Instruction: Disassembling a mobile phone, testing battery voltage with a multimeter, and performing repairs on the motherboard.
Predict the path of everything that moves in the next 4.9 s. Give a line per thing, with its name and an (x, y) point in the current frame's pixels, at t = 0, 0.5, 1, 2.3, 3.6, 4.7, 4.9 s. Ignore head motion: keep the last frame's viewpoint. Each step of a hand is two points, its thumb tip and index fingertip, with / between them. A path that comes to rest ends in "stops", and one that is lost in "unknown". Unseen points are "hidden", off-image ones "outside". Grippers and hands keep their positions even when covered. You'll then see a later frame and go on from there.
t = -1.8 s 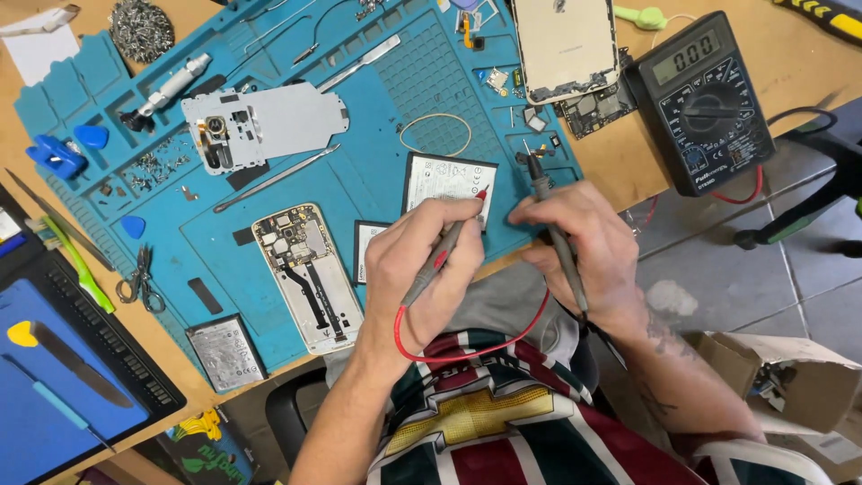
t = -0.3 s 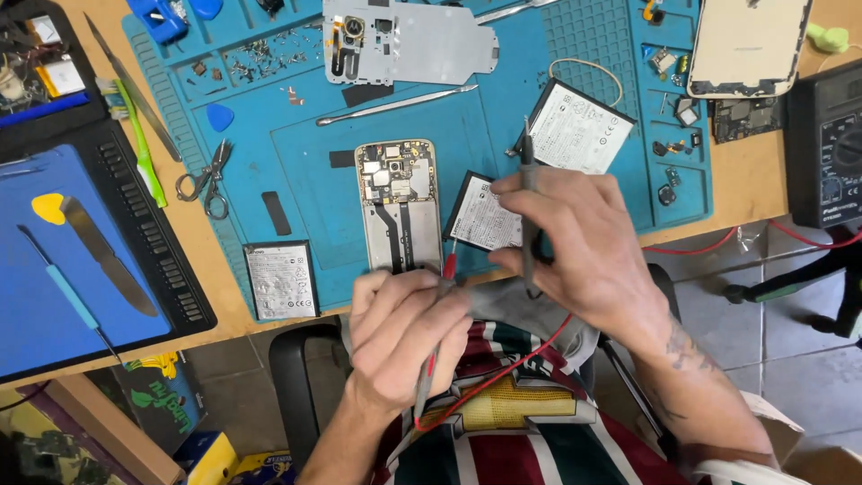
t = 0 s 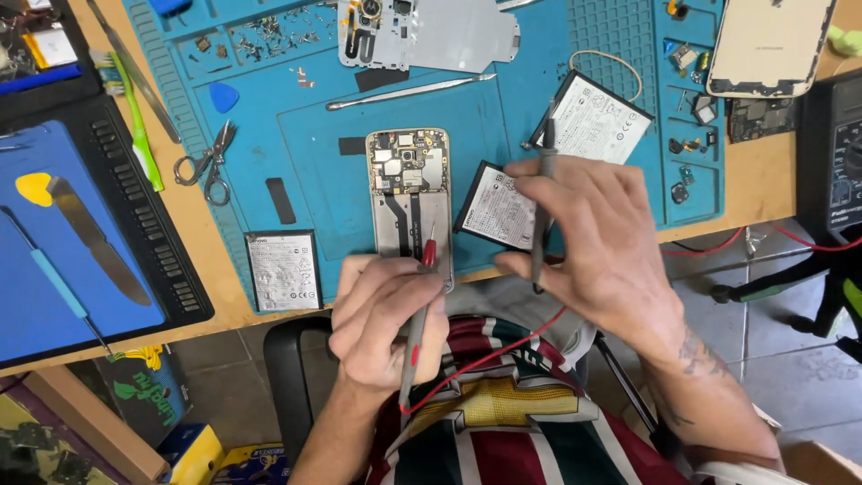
red multimeter probe: (419, 321) (409, 347) (416, 346) (431, 329) (430, 318) stops
black multimeter probe: (543, 209) (546, 192) (507, 191) (597, 309) (604, 272) (555, 242) (556, 240)
phone battery with white label: (498, 207) (524, 206) (524, 218) (527, 192) stops
left hand: (441, 293)/(435, 283) (457, 329)/(449, 293) (466, 332)/(459, 296) (476, 316)/(478, 290) (478, 305)/(479, 283) stops
right hand: (492, 251)/(519, 185) (532, 240)/(526, 182) (496, 244)/(490, 180) (571, 323)/(541, 299) (568, 299)/(534, 280) (518, 265)/(515, 262) (514, 261)/(513, 261)

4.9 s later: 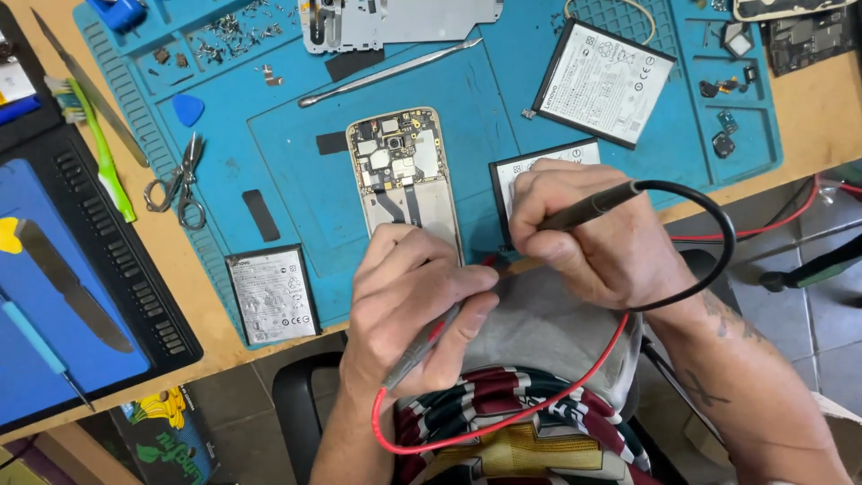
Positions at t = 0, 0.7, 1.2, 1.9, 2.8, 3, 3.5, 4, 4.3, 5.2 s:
red multimeter probe: (432, 333) (434, 334) (433, 334) (433, 333) (434, 331) (435, 335) (438, 329) (422, 299) (423, 294) (418, 286)
black multimeter probe: (582, 212) (580, 210) (584, 209) (579, 214) (564, 220) (547, 228) (508, 242) (523, 260) (550, 249) (532, 249)
left hand: (491, 297)/(488, 284) (492, 296)/(488, 283) (489, 295)/(487, 284) (491, 296)/(488, 284) (494, 296)/(492, 285) (499, 299)/(494, 289) (505, 296)/(488, 290) (496, 277)/(484, 277) (492, 282)/(481, 269) (492, 277)/(480, 268)
right hand: (531, 241)/(531, 249) (528, 244)/(528, 245) (531, 243)/(530, 247) (532, 250)/(530, 247) (523, 248)/(517, 249) (525, 252)/(514, 251) (505, 266)/(516, 246) (512, 274)/(510, 255) (521, 260)/(525, 260) (504, 270)/(513, 251)

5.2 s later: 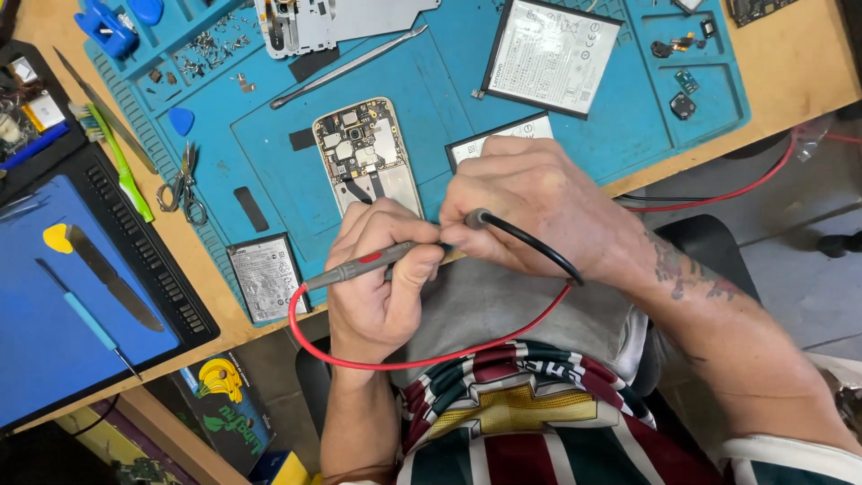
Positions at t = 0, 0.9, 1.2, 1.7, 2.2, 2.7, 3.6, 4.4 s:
red multimeter probe: (369, 261) (365, 276) (367, 276) (372, 274) (385, 357) (377, 436) (457, 334) (414, 343)
black multimeter probe: (473, 221) (454, 244) (455, 245) (464, 241) (556, 274) (430, 366) (466, 335) (425, 353)
phone battery with wrinkled grey label: (268, 279) (268, 279) (268, 279) (268, 279) (268, 279) (268, 279) (272, 262) (202, 321)
left hand: (432, 249)/(435, 242) (446, 258)/(434, 253) (446, 257)/(437, 252) (450, 254)/(448, 253) (406, 342)/(409, 321) (364, 467)/(387, 457) (295, 269)/(221, 241) (168, 322)/(196, 301)
right hand: (439, 243)/(461, 225) (446, 248)/(452, 233) (448, 250)/(454, 232) (445, 245)/(463, 234) (519, 254)/(499, 217) (459, 446)/(440, 352) (477, 364)/(459, 343) (170, 156)/(158, 99)

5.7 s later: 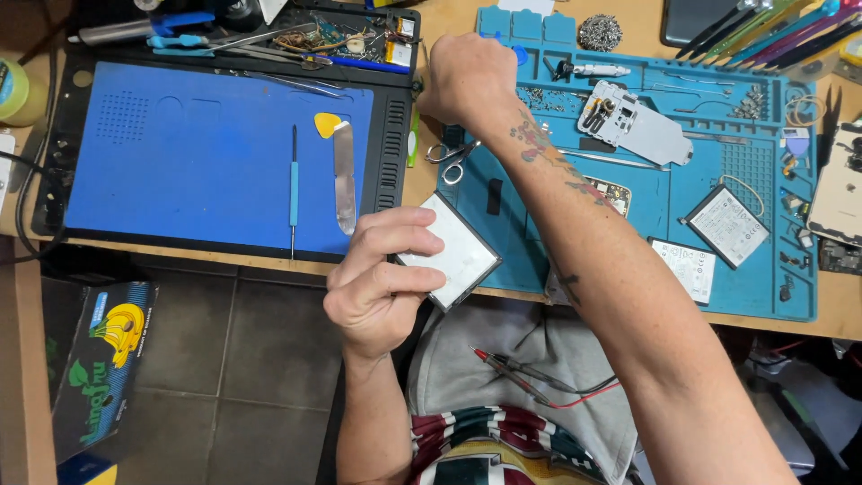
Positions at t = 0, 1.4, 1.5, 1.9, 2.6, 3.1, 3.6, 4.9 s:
phone battery with wrinkled grey label: (450, 251) (526, 302) (526, 302) (522, 302) (520, 298) stops
long thin metal blade tool: hidden (586, 305) (581, 305) (569, 303) (559, 299) (552, 299) stops
left hand: (428, 254)/(437, 284) (524, 257)/(526, 286) (525, 257)/(525, 285) (522, 256)/(525, 285) (520, 253)/(521, 282) stops
right hand: (432, 107)/(448, 90) (608, 342)/(597, 325) (604, 340)/(591, 326) (591, 340)/(580, 323) (583, 339)/(572, 321) (577, 337)/(564, 321) stops

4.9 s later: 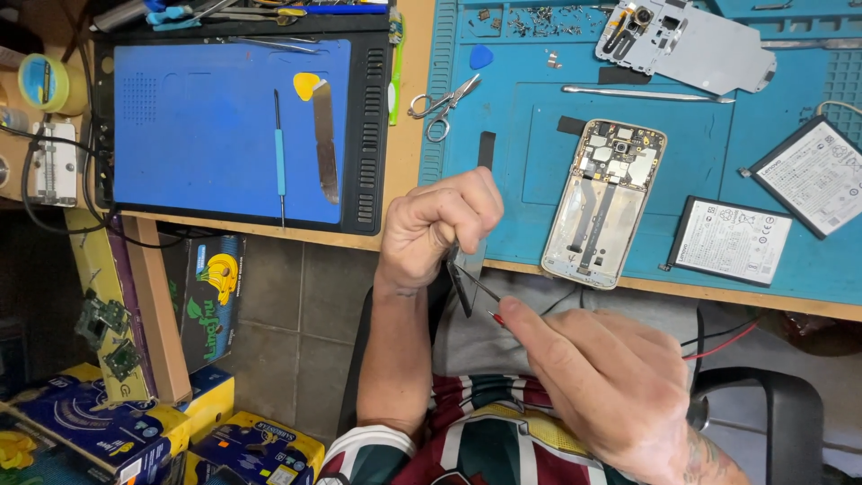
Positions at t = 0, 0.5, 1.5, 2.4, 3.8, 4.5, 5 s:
phone battery with wrinkled grey label: (465, 278) (464, 278) (456, 273) (456, 277) (508, 281) stops
long thin metal blade tool: (482, 287) (481, 287) (478, 305) (485, 311) (556, 279) (550, 280) (528, 298)
left hand: (455, 225)/(475, 254) (453, 228)/(475, 254) (444, 226)/(466, 250) (439, 228)/(460, 250) (534, 226)/(553, 263) (534, 223)/(547, 260) (526, 221)/(542, 257)
right hand: (531, 326)/(514, 308) (530, 327)/(514, 306) (526, 347)/(505, 322) (536, 345)/(517, 329) (595, 328)/(583, 285) (592, 331)/(575, 287) (573, 345)/(556, 305)

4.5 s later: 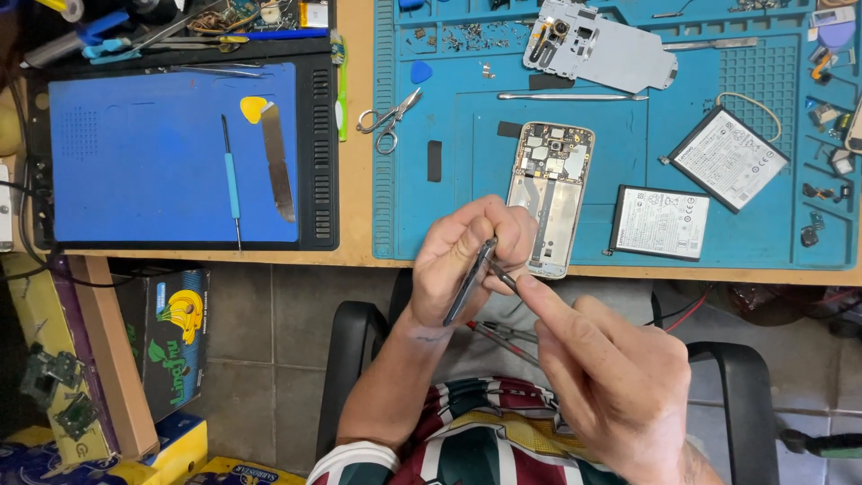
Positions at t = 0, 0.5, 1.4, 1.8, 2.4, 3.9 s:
long thin metal blade tool: (506, 278) (488, 297) (510, 291) (509, 279) (498, 289) (484, 298)
left hand: (482, 223)/(500, 258) (475, 222)/(496, 256) (474, 226)/(494, 260) (481, 225)/(499, 260) (474, 227)/(495, 261) (460, 227)/(489, 257)
right hand: (550, 322)/(529, 282) (535, 338)/(514, 300) (554, 338)/(534, 297) (556, 319)/(532, 282) (541, 335)/(524, 294) (533, 344)/(512, 307)

